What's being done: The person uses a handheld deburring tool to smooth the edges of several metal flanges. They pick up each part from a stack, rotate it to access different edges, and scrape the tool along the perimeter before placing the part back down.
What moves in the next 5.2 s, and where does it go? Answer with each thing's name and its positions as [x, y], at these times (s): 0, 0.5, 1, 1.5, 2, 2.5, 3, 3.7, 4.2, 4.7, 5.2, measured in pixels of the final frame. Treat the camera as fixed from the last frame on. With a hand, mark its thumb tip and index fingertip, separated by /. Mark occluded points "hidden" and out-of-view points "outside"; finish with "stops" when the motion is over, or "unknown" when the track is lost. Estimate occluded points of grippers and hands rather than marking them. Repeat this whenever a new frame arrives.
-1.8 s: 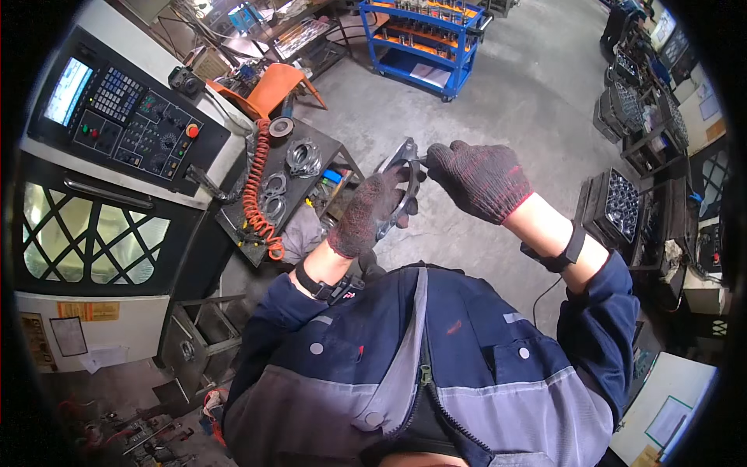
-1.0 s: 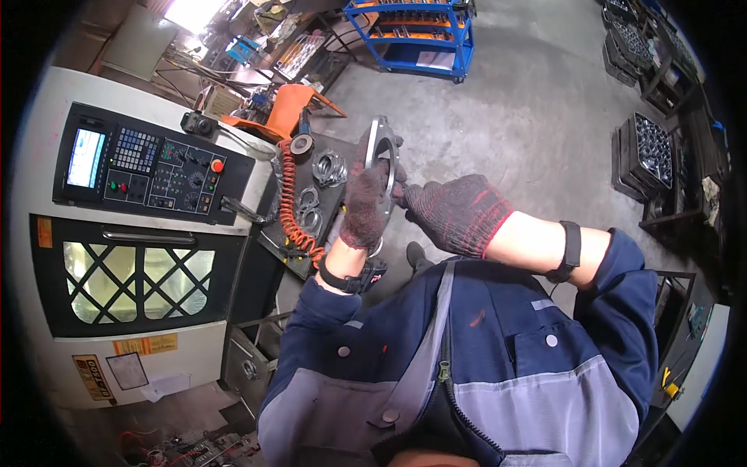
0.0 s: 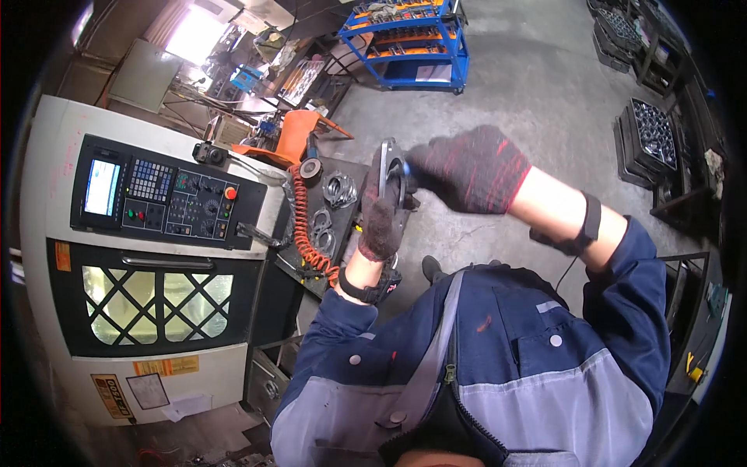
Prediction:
blue-handled deburring tool: [407, 168] [409, 213] [419, 207] [424, 188] [426, 176] [420, 174] [411, 188] [428, 187] [433, 175] [436, 181] [422, 191]
three-hole metal flange: [391, 184] [390, 180] [394, 185] [396, 184] [398, 186] [393, 194] [393, 203] [399, 212] [411, 208] [413, 205] [402, 211]
left hand: [382, 196]/[387, 153] [386, 191]/[387, 144] [379, 195]/[399, 156] [391, 173]/[399, 153] [384, 193]/[400, 160] [383, 195]/[397, 171] [395, 203]/[388, 171] [395, 199]/[399, 175] [404, 215]/[410, 177] [416, 206]/[417, 178] [397, 221]/[403, 186]
right hand: [427, 182]/[426, 166] [435, 225]/[428, 211] [431, 222]/[431, 208] [429, 200]/[435, 190] [430, 186]/[440, 181] [424, 186]/[433, 177] [420, 203]/[429, 190] [434, 195]/[444, 186] [440, 188]/[451, 180] [435, 193]/[449, 186] [420, 201]/[435, 197]

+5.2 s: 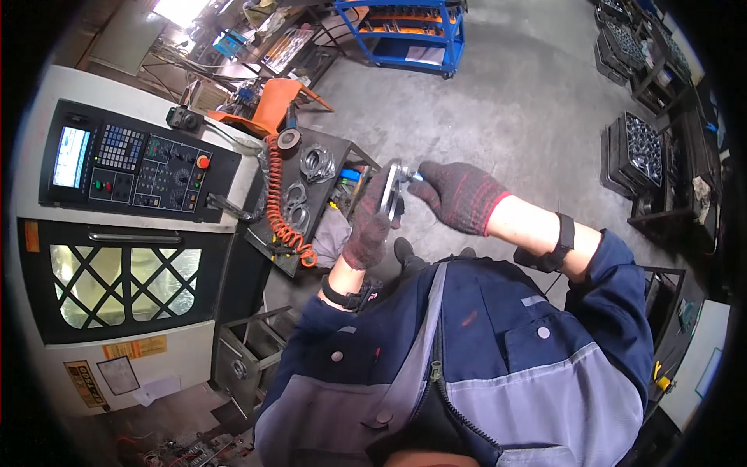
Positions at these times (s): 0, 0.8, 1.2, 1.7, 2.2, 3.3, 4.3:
blue-handled deburring tool: [416, 176] [419, 150] [424, 177] [423, 178] [420, 172] [413, 186] [407, 219]
three-hole metal flange: [391, 195] [370, 191] [372, 191] [383, 191] [382, 191] [372, 196] [362, 188]
left hand: [388, 207]/[393, 167] [339, 197]/[374, 151] [329, 191]/[378, 149] [375, 179]/[390, 150] [378, 181]/[385, 144] [357, 177]/[377, 147] [321, 193]/[365, 148]
right hand: [413, 187]/[428, 183] [416, 162]/[431, 160] [425, 189]/[442, 182] [423, 189]/[438, 183] [423, 184]/[434, 182] [407, 196]/[420, 192] [408, 233]/[423, 219]

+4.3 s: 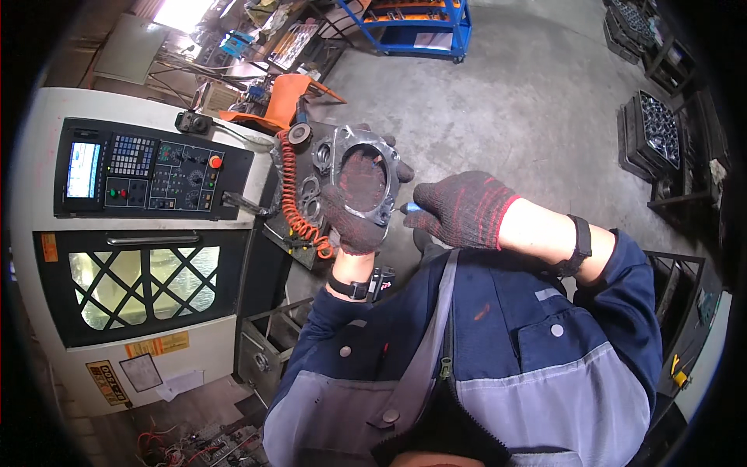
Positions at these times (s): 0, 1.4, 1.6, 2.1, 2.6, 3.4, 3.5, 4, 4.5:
blue-handled deburring tool: [411, 208] [402, 203] [401, 215] [393, 215] [393, 218] [403, 216] [409, 213] [378, 231] [503, 175]
three-hole metal flange: [363, 179] [363, 185] [363, 180] [354, 178] [355, 182] [329, 178] [317, 176] [323, 172] [326, 223]
left hand: [319, 187]/[365, 138] [364, 200]/[365, 140] [362, 188]/[361, 134] [358, 183]/[359, 138] [373, 204]/[369, 168] [299, 170]/[349, 131] [287, 170]/[346, 131] [297, 167]/[361, 137] [335, 223]/[346, 212]
right hand: [411, 222]/[428, 207] [406, 217]/[420, 210] [403, 228]/[417, 223] [393, 226]/[411, 220] [396, 230]/[413, 222] [401, 228]/[418, 215] [403, 230]/[407, 208] [392, 243]/[356, 215] [496, 186]/[503, 176]

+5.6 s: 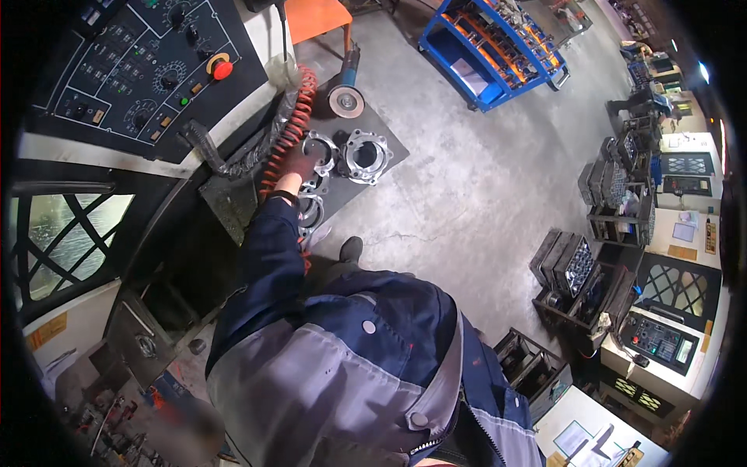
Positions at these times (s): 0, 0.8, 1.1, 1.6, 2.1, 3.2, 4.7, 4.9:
blue-handled deburring tool: hidden hidden [465, 308] [482, 282] [517, 234] [504, 236] [485, 250] [500, 220]
three-hole metal flange: [313, 181] [308, 185] [288, 185] [283, 163] [494, 243] [494, 265] [498, 249] [500, 266]
left hand: [315, 150]/[302, 143] [308, 194]/[304, 189] [291, 184]/[292, 178] [292, 151]/[291, 152] [462, 183]/[469, 196] [471, 233]/[499, 210] [484, 238]/[493, 186] [483, 251]/[490, 191]
right hand: [460, 329]/[464, 331] [459, 310]/[463, 312] [459, 307]/[461, 311] [474, 282]/[474, 280] [501, 236]/[495, 233] [501, 250]/[507, 241] [482, 268]/[492, 256] [494, 244]/[501, 234]

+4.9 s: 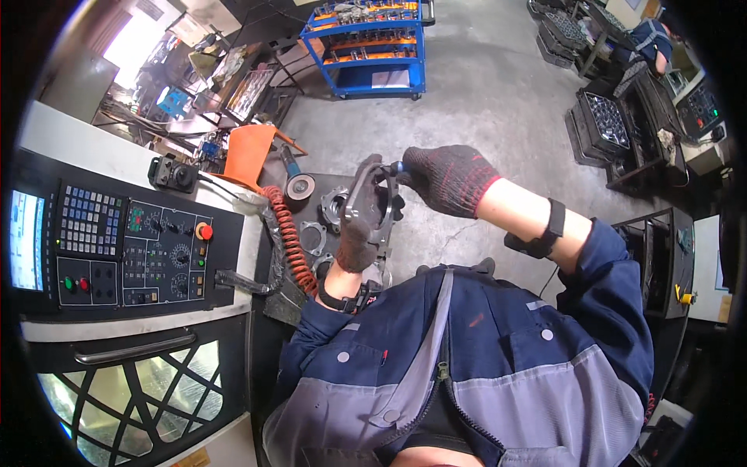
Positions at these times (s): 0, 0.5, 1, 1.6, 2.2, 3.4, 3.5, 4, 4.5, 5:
blue-handled deburring tool: [399, 168] [404, 185] [397, 222] [395, 215] [396, 214] [420, 193] [420, 193] [385, 201] [401, 188] [404, 196]
three-hole metal flange: [369, 202] [381, 199] [381, 197] [377, 195] [376, 187] [370, 196] [371, 197] [371, 198] [388, 191] [392, 181]
left hand: [375, 202]/[376, 158] [393, 216]/[383, 166] [383, 222]/[379, 162] [386, 208]/[376, 160] [369, 199]/[381, 156] [316, 183]/[374, 160] [318, 187]/[377, 160] [359, 210]/[391, 179] [380, 204]/[390, 163] [402, 200]/[393, 152]
right hand: [410, 187]/[418, 173] [412, 201]/[419, 190] [413, 229]/[412, 214] [407, 224]/[410, 214] [403, 224]/[414, 217] [427, 203]/[437, 195] [426, 204]/[437, 195] [397, 215]/[397, 199] [413, 201]/[424, 190] [413, 210]/[423, 199]

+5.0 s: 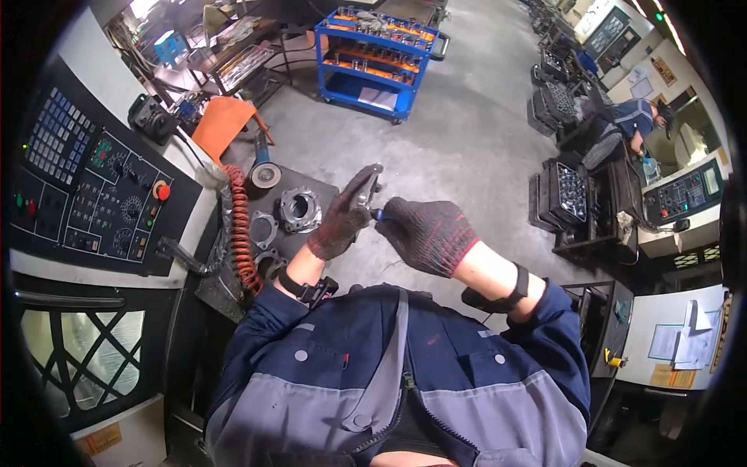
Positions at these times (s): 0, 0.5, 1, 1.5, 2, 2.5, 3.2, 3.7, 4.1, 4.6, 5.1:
blue-handled deburring tool: [378, 214] [365, 223] [367, 221] [370, 227] [369, 234] [369, 242] [435, 202] [475, 221] [506, 218] [513, 230] [524, 225]
three-hole metal flange: [366, 196] [351, 204] [351, 210] [349, 215] [351, 210] [351, 212] [405, 251] [473, 284] [496, 293] [504, 301] [520, 295]
left hand: [372, 217]/[374, 169] [361, 224]/[357, 171] [362, 239]/[356, 176] [362, 235]/[361, 182] [368, 230]/[361, 178] [370, 238]/[362, 175] [380, 223]/[425, 226] [466, 247]/[454, 221] [478, 254]/[512, 275] [455, 259]/[509, 266] [532, 298]/[528, 281]
right hand: [384, 229]/[396, 221] [369, 236]/[382, 230] [373, 233]/[382, 226] [379, 241]/[390, 234] [374, 246]/[382, 241] [370, 251]/[378, 251] [420, 227]/[427, 196] [472, 246]/[457, 227] [503, 245]/[476, 242] [509, 255]/[488, 259] [518, 250]/[494, 250]

